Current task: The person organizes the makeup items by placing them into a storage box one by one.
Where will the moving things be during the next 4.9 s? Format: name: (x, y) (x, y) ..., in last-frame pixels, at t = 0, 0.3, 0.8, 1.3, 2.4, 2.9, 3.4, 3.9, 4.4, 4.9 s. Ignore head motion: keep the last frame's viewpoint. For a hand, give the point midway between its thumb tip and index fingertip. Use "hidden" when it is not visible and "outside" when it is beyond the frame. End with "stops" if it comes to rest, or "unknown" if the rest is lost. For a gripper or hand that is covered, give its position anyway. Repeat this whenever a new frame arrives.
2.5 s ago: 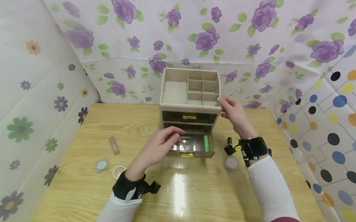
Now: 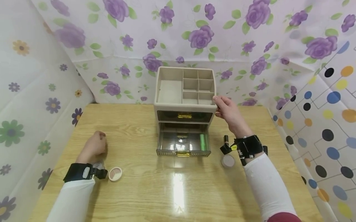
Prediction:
beige lipstick tube: hidden hidden (109, 133) (113, 133) (121, 132) (131, 128) (140, 128) (151, 131) (160, 133) (178, 133)
left hand: (104, 136) (105, 130) (112, 128) (117, 129) (121, 123) (132, 120) (142, 119) (153, 123) (162, 124) (181, 127)

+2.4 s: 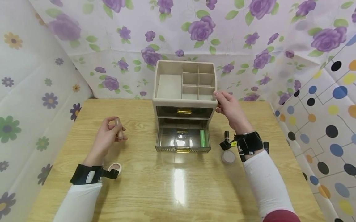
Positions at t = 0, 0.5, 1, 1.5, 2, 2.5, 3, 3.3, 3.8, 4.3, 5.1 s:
beige lipstick tube: (119, 128) (129, 125) (138, 125) (149, 128) (159, 130) (177, 130) (190, 127) (194, 129) (195, 131) (198, 135) (198, 138)
left hand: (119, 119) (130, 116) (141, 115) (152, 119) (161, 121) (180, 124) (192, 123) (197, 128) (195, 130) (197, 130) (197, 128)

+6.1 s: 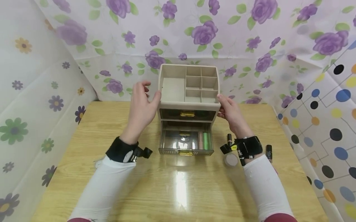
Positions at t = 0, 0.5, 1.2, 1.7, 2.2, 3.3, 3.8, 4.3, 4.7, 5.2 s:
thick black lipstick: (269, 152) (269, 152) (269, 152) (269, 152) (269, 152) (272, 151) (272, 151) (271, 148) (255, 140) (229, 136)
right hand: (213, 97) (213, 97) (214, 100) (229, 113) (252, 131) (266, 147) (266, 147) (263, 143) (249, 134) (222, 131)

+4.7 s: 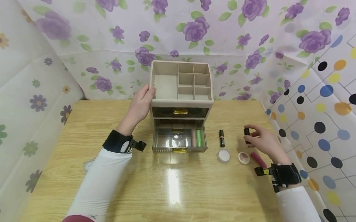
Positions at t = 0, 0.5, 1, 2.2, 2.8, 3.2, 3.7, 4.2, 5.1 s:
thick black lipstick: (247, 136) (222, 133) (196, 131) (186, 133) (186, 135) (185, 136) stops
right hand: (241, 130) (215, 129) (191, 129) (181, 132) (184, 137) (181, 133) (182, 132) (185, 128) (224, 129)

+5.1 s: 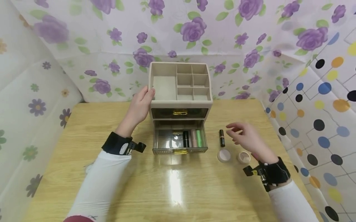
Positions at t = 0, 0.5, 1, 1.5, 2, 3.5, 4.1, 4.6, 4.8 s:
bright pink lipstick tube: (259, 159) (259, 159) (258, 158) (258, 158) (258, 157) (258, 152) (233, 140) (206, 137) (198, 135)
right hand: (224, 128) (250, 146) (251, 153) (252, 155) (251, 154) (250, 144) (226, 135) (200, 132) (191, 130)

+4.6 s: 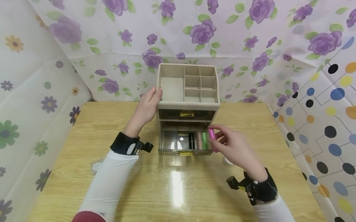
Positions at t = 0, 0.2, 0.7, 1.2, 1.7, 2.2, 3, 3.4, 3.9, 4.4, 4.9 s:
bright pink lipstick tube: (213, 139) (205, 137) (185, 136) (186, 137) (186, 138) (185, 142) stops
right hand: (206, 134) (197, 131) (178, 134) (182, 137) (181, 135) (183, 132) (212, 126) (222, 129) (229, 133) (225, 135) (222, 135)

